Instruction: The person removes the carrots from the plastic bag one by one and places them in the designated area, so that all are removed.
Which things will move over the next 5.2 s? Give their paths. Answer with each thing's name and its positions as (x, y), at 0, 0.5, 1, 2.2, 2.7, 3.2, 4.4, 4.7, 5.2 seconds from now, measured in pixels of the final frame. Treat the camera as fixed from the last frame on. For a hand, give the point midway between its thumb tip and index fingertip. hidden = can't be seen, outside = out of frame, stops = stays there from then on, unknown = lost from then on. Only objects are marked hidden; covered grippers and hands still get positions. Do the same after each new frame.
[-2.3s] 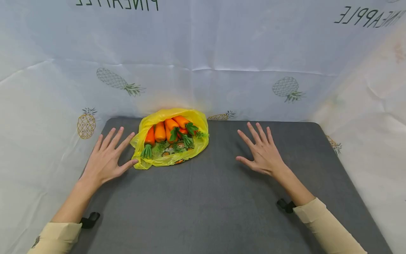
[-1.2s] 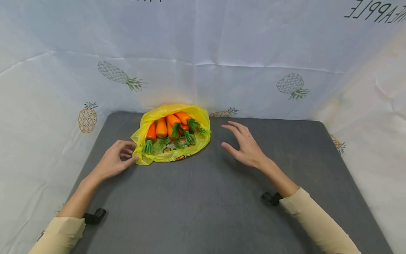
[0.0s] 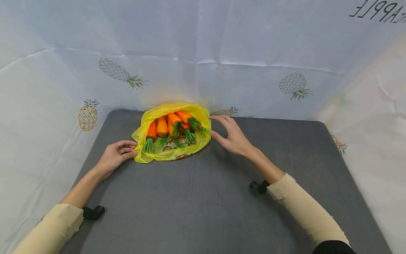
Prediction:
orange carrot with broad green leaves: (186, 117) (186, 117) (186, 117) (186, 116) (187, 116) (191, 118) (224, 122) (227, 124) (227, 126)
right hand: (209, 126) (203, 122) (194, 119) (183, 115) (184, 116) (191, 120) (228, 125) (232, 128) (231, 129)

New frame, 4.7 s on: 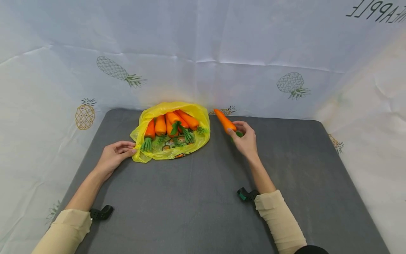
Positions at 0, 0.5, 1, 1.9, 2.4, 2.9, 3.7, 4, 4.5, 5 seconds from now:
right hand: (231, 127) (230, 128) (225, 129) (225, 129) (221, 122) (204, 120) (191, 120) stops

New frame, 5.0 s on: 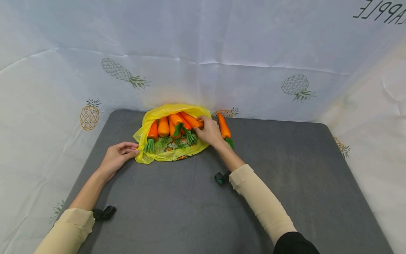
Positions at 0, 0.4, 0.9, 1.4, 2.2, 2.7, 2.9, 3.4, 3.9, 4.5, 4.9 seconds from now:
orange carrot with feathery leaves: (193, 121) (196, 122) (203, 125) (221, 121) (237, 127) stops
right hand: (194, 123) (198, 125) (206, 127) (225, 125) (241, 130) (241, 131) (240, 132) (238, 133) (239, 130) (229, 121) (213, 117)

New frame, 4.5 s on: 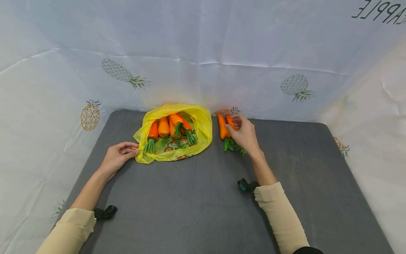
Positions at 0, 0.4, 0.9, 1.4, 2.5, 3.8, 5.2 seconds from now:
slender orange carrot with dark leaves: (176, 120) (176, 120) (176, 120) (176, 120) (178, 119) (199, 121) (245, 122)
right hand: (229, 121) (213, 117) (193, 117) (180, 118) (175, 119) (203, 124) (251, 125)

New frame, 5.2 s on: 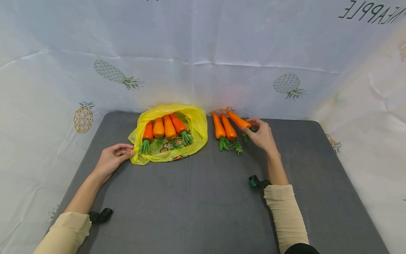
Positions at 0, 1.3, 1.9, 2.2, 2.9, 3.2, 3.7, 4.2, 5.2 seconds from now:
thick red-orange carrot: (179, 125) (179, 125) (179, 125) (179, 125) (179, 125) (179, 125) (179, 125) (180, 125) (192, 125)
right hand: (245, 124) (245, 127) (231, 121) (216, 119) (190, 121) (181, 124) (178, 128) (180, 129) (195, 131)

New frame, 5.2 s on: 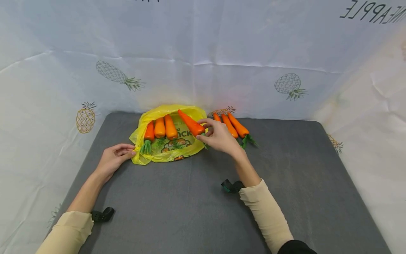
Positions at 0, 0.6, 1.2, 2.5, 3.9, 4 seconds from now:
thick red-orange carrot: (193, 125) (231, 115) (248, 122) (249, 129) (247, 126) (247, 126)
right hand: (196, 131) (235, 121) (252, 127) (254, 135) (242, 126) (240, 125)

